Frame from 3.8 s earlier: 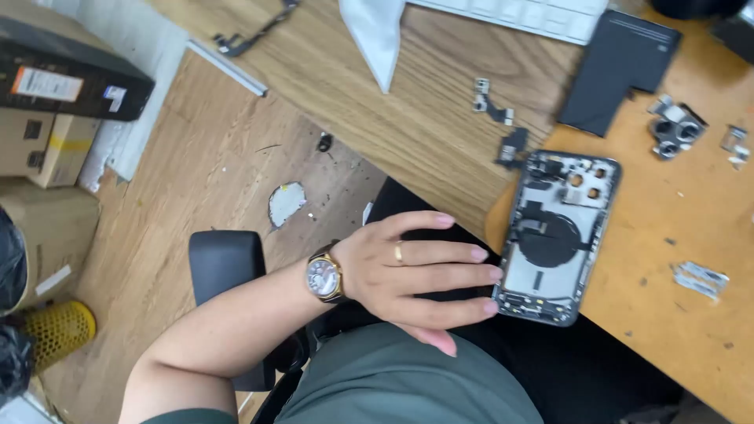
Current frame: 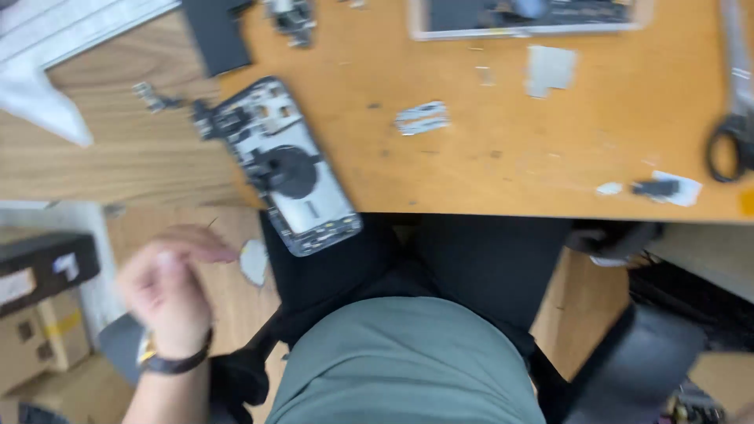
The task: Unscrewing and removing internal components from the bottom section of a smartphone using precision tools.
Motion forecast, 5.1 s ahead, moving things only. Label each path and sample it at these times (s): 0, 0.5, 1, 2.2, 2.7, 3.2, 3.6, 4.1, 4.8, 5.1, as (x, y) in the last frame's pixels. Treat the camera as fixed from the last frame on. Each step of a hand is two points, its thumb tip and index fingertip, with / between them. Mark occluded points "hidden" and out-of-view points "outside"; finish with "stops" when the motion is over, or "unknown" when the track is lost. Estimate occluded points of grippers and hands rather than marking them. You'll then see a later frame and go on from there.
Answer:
metal tweezers: hidden hidden outside outside outside outside outside (391, 155) (337, 152) (339, 173)
small orange speaker mesh gasket: hidden hidden hidden outside outside outside outside (330, 205) (293, 201) (274, 199)
left hand: (165, 252)/(216, 262) (209, 233)/(248, 258) (191, 220)/(240, 219) (132, 216)/(190, 198) (171, 216)/(195, 182) (170, 211)/(191, 179) (170, 212)/(191, 180) (234, 206)/(244, 199) (265, 204)/(274, 197) (266, 205)/(276, 202)

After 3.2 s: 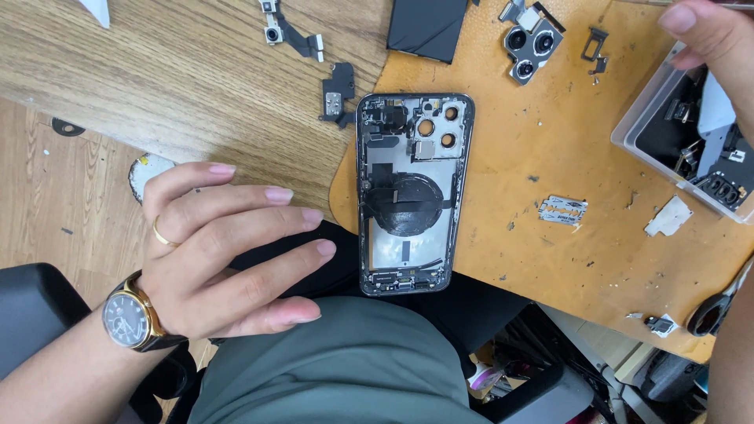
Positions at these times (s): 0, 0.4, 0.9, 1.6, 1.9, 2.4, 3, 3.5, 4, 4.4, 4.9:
metal tweezers: (678, 9) (676, 3) (521, 268) (493, 261) (499, 297) (459, 341) (476, 333) (492, 312) (499, 304) (501, 296) (507, 327)
small orange speaker mesh gasket: (621, 2) (623, 2) (421, 282) (404, 282) (395, 282) (398, 284) hidden hidden hidden hidden hidden
left hand: (312, 314)/(330, 251) (310, 313)/(327, 251) (367, 298)/(377, 286) (385, 288)/(393, 279) (385, 290)/(391, 282) (391, 278)/(399, 269) (401, 275)/(404, 274) (407, 277)/(402, 282) (411, 278)/(405, 271) (411, 278)/(405, 270) (407, 275)/(397, 279)
right hand: (673, 4)/outside (689, 13)/(683, 8) (473, 291)/(473, 267) (425, 278)/(434, 268) (454, 314)/(454, 290) (427, 336)/(440, 313) (439, 324)/(450, 307) (456, 303)/(456, 291) (453, 301)/(462, 290) (457, 300)/(463, 283) (463, 320)/(454, 305)

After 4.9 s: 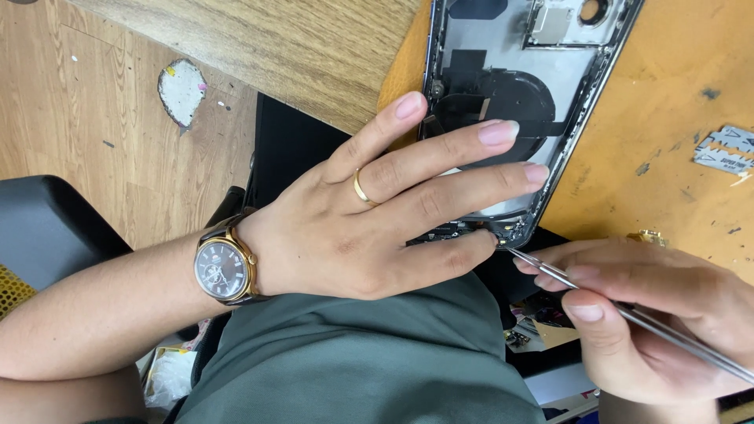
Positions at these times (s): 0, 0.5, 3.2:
metal tweezers: (636, 317) (605, 335) outside
left hand: (498, 231)/(479, 236) (487, 230)/(511, 203) unknown
right hand: (566, 299)/(544, 271) (533, 304)/(547, 280) outside

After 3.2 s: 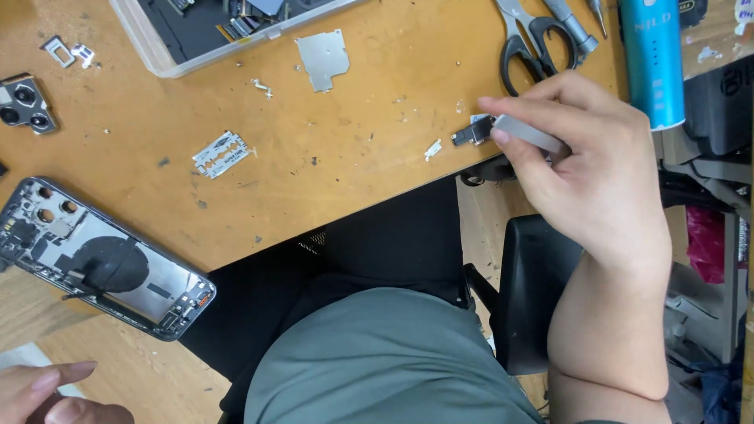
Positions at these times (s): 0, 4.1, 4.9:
metal tweezers: (530, 134) (150, 296) (200, 255)
right hand: (498, 127)/(485, 105) (147, 303)/(151, 296) unknown

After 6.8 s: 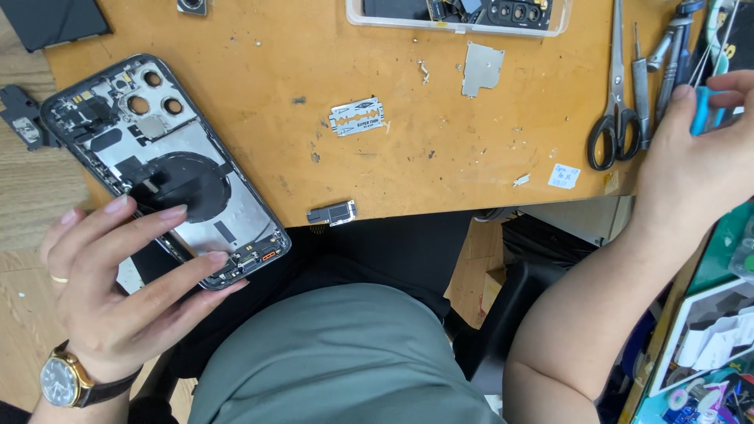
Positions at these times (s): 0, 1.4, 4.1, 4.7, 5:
gray precision screwdriver: hidden (707, 142) hidden (263, 66) (259, 61)
left hand: (235, 281)/(217, 256) (215, 291)/(200, 268) (222, 317)/(217, 252) (194, 316)/(190, 247) (186, 320)/(184, 251)
right hand: (698, 87)/(711, 88) (738, 145)/(733, 129) (643, 275)/(584, 199) (225, 53)/(272, 51) (228, 52)/(269, 50)

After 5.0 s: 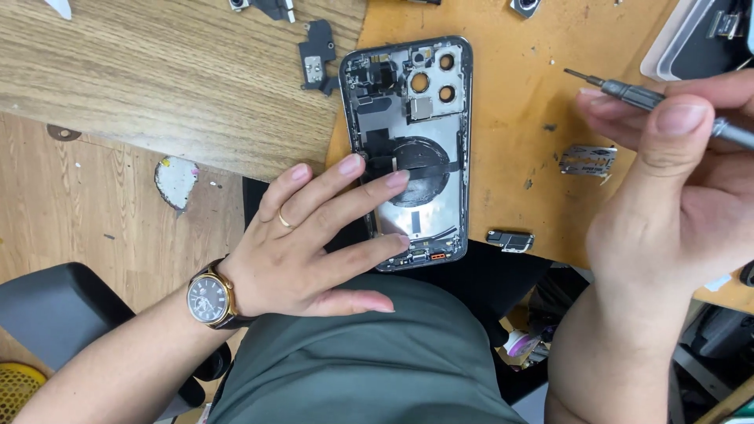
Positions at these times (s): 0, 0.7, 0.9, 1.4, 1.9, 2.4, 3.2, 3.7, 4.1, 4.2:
gray precision screwdriver: (683, 111) (709, 409) outside outside outside outside (536, 359) (444, 315) (438, 311) (443, 314)
left hand: (398, 310)/(404, 237) (409, 336)/(412, 249) (420, 343)/(416, 251) (432, 342)/(428, 260) (426, 328)/(424, 250) (426, 313)/(419, 238) (404, 279)/(412, 246) (369, 249)/(374, 251) (360, 247)/(368, 252) (359, 248)/(369, 255)
right hand: (692, 99)/(670, 95) outside outside outside outside outside (521, 357)/(544, 341) (411, 306)/(462, 291) (410, 301)/(454, 286) (409, 302)/(451, 294)

